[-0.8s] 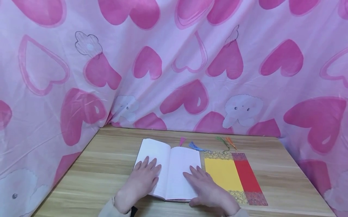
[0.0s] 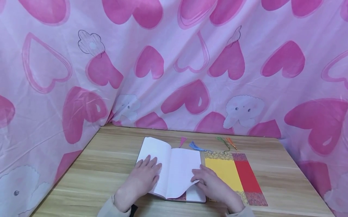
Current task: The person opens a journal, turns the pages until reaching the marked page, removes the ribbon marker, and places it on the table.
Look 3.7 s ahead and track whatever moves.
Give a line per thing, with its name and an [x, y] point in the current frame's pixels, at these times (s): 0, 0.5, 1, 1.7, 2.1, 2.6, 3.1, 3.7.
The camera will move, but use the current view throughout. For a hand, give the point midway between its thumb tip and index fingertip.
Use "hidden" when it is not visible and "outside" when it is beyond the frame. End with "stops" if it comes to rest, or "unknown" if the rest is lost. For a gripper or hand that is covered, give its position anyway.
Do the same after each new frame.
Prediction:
red bookmark with pink tassel: hidden [179, 173] [179, 173] [179, 173] [179, 173] [179, 173] [176, 175] [200, 164]
left hand: [160, 173] [161, 173] [163, 175] [169, 175] [162, 175] [160, 173] stops
right hand: [195, 185] [191, 175] [181, 167] [158, 185] [161, 191] [189, 166] [184, 168] [206, 158]

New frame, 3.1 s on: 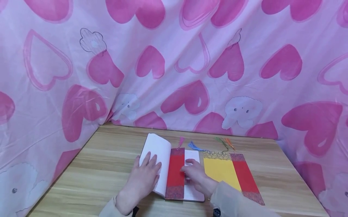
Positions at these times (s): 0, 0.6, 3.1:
gray-covered journal with white pages: [169, 170] [170, 170] [185, 172]
red bookmark with pink tassel: [176, 174] [201, 163] [266, 180]
left hand: [160, 173] [161, 171] [205, 190]
right hand: [183, 167] [205, 157] [268, 174]

